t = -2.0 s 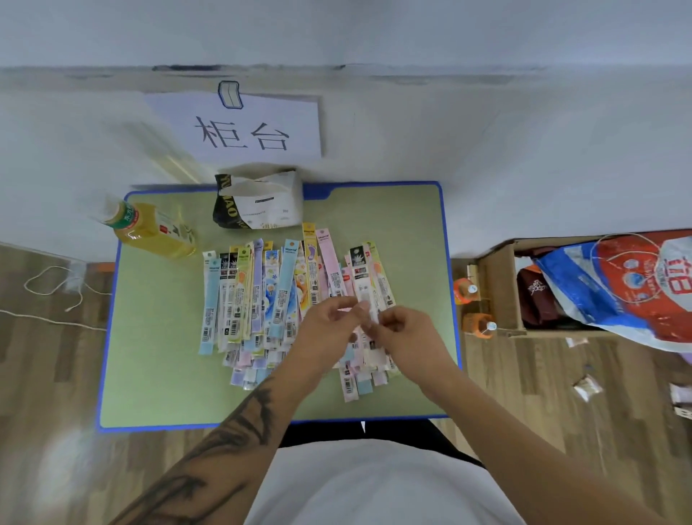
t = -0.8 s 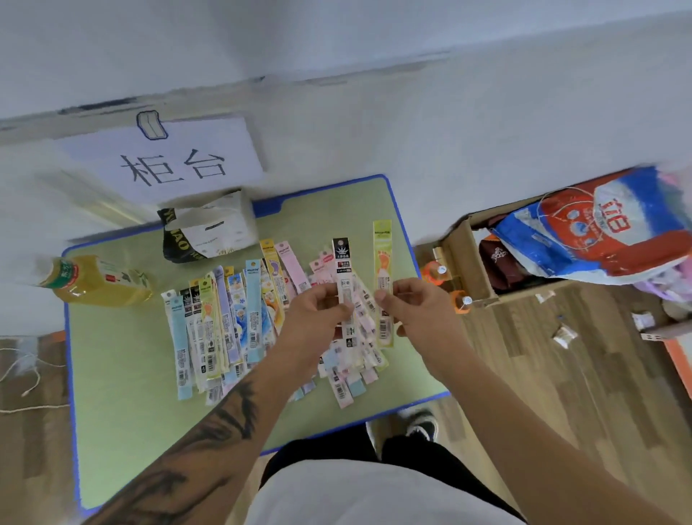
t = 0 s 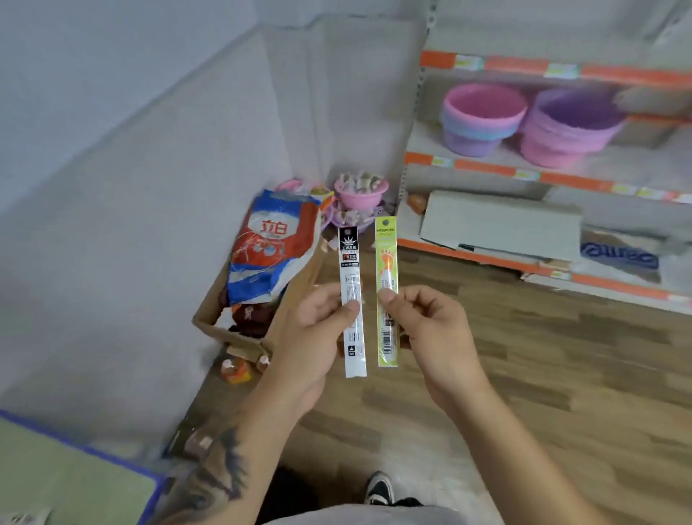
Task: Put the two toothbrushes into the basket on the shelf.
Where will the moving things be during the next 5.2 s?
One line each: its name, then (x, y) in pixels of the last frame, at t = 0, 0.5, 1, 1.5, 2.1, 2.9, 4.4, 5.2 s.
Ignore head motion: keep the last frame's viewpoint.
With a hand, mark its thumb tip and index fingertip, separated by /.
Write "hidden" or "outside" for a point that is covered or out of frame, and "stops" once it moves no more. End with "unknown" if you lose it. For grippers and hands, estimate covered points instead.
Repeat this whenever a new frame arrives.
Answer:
black and white toothbrush pack: (351, 302) (509, 259) (516, 153) (547, 101) outside outside outside outside
green toothbrush pack: (387, 291) (533, 269) (545, 160) (569, 117) outside outside outside outside
left hand: (353, 307)/(359, 288) (505, 265)/(514, 257) (514, 162)/(522, 153) (547, 109)/(554, 103) outside outside outside outside
right hand: (382, 290)/(384, 312) (537, 259)/(527, 281) (545, 151)/(542, 164) (574, 101)/(567, 119) outside outside outside outside

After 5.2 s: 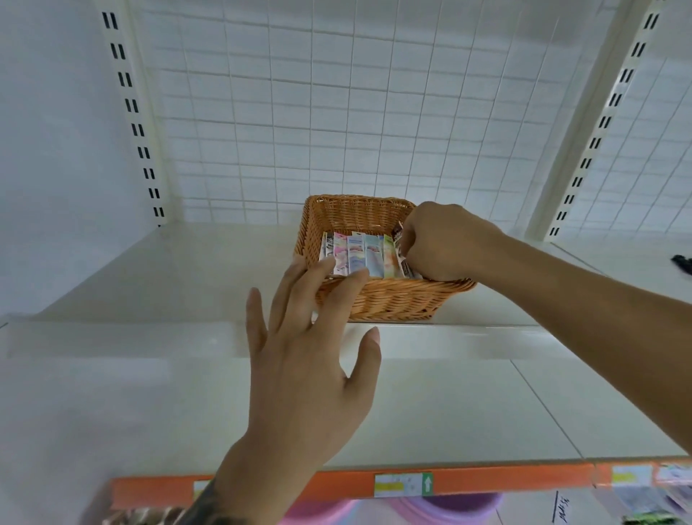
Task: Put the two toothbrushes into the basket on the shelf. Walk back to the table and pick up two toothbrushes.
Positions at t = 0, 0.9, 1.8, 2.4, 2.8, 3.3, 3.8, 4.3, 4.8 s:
black and white toothbrush pack: (402, 253) (426, 275) hidden hidden hidden hidden hidden hidden hidden
left hand: (370, 333)/(359, 276) (328, 458)/(297, 376) unknown
right hand: (411, 255)/(403, 246) (395, 406)/(397, 337) unknown

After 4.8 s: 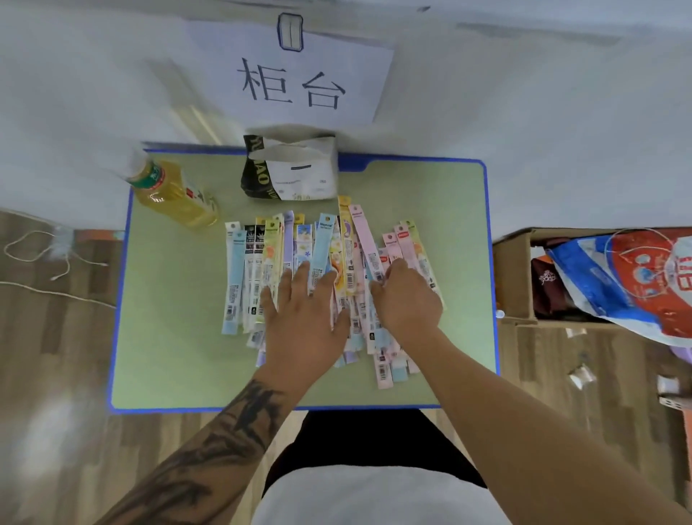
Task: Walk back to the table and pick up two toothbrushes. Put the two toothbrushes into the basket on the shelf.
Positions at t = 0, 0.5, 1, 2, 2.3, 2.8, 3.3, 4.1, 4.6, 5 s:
plain pink toothbrush pack: (369, 251) (371, 271) (338, 318) (367, 346) (549, 411) outside outside outside outside hidden
blue toothbrush pack: hidden hidden (377, 296) (411, 292) (590, 411) outside outside outside hidden hidden
left hand: (345, 307)/(329, 270) (371, 281)/(359, 269) (343, 302)/(349, 301) (378, 332)/(382, 338) (566, 417)/(584, 416) outside outside outside unknown
right hand: (377, 279)/(390, 281) (378, 306)/(389, 310) (371, 313)/(382, 323) (411, 324)/(423, 334) (604, 440)/(611, 425) outside outside outside unknown

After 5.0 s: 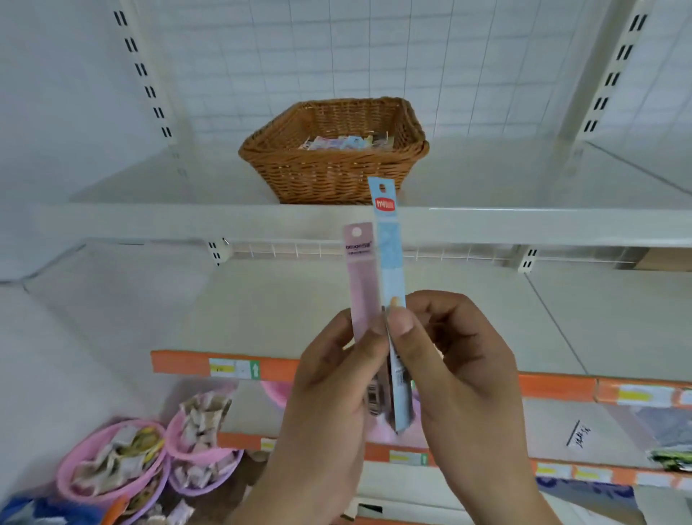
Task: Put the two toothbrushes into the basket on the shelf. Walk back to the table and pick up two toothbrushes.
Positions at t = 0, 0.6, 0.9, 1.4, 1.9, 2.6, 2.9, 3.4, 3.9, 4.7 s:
plain pink toothbrush pack: (367, 319) (295, 62) (257, 79) (253, 122) (263, 68) (348, 131) (340, 152) hidden hidden hidden
blue toothbrush pack: (393, 303) (357, 21) (370, 129) (359, 149) (323, 114) (323, 114) hidden hidden hidden hidden
left hand: (396, 328)/(410, 323) (325, 49)/(348, 87) (282, 74)/(302, 92) (271, 104)/(302, 130) (261, 80)/(284, 85) (293, 184)/(286, 142) (291, 202)/(289, 150) (273, 234)/(244, 142) outside/(104, 514) unknown
right hand: (384, 318)/(393, 326) outside (371, 92)/(372, 99) (373, 134)/(368, 124) (288, 23)/(300, 50) (368, 120)/(351, 124) (355, 157)/(352, 152) (288, 158)/(313, 132) outside/(176, 450) unknown

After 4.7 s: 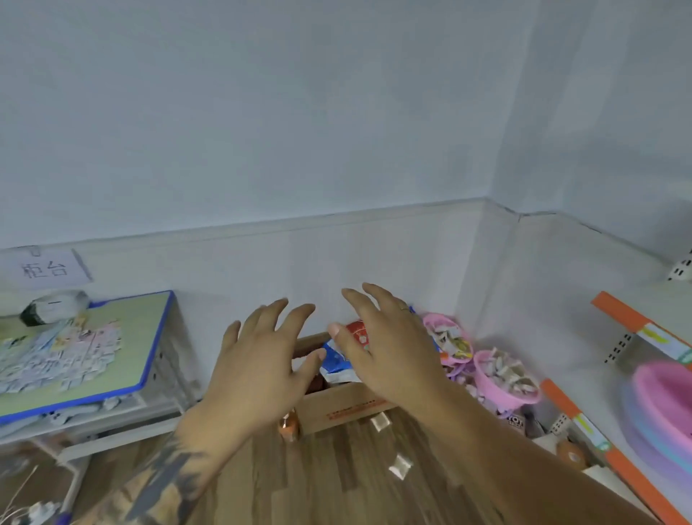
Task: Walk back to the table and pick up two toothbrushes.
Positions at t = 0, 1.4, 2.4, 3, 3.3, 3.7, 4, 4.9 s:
pink toothbrush pack with red logo: hidden hidden (85, 349) (55, 341) (41, 349) (34, 357) (54, 342) (170, 360)
pink toothbrush pack with footprint: hidden hidden (94, 325) (94, 325) (94, 325) (97, 328) (80, 317) (156, 366)
left hand: (322, 346)/(310, 299) (7, 339)/outside (50, 353)/(57, 343) (53, 332)/(48, 339) (37, 341)/(41, 343) (31, 349)/(35, 349) (52, 331)/(49, 338) (153, 357)/(162, 353)
right hand: (334, 321)/(344, 285) (13, 324)/(29, 307) (80, 355)/(89, 358) (42, 339)/(45, 343) (73, 338)/(74, 341) (95, 343)/(95, 346) (81, 330)/(83, 331) (154, 365)/(141, 389)

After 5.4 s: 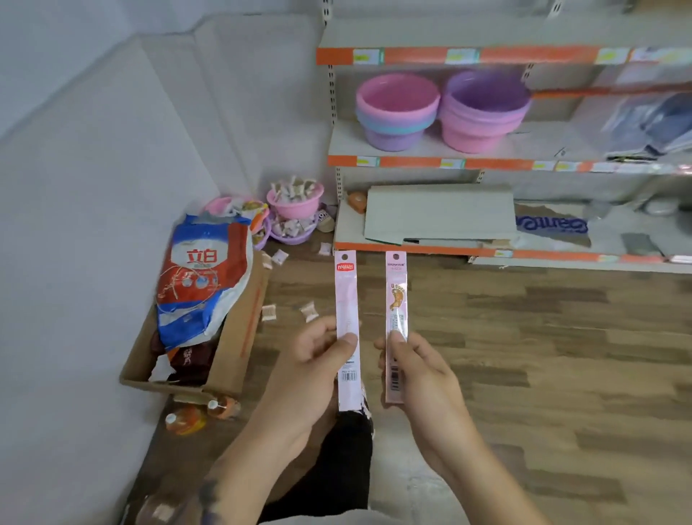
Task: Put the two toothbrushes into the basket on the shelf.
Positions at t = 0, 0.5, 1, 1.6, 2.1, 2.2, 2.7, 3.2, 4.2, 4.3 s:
pink toothbrush pack with red logo: (347, 330) (418, 165) (463, 55) outside outside outside outside outside outside outside
pink toothbrush pack with footprint: (396, 327) (452, 146) (507, 12) outside outside outside outside outside hidden hidden
left hand: (353, 336)/(368, 323) (421, 158)/(431, 151) (468, 49)/(477, 40) outside outside outside outside outside outside outside
right hand: (393, 338)/(373, 352) (450, 157)/(442, 157) (505, 24)/(497, 33) outside outside outside outside outside outside outside

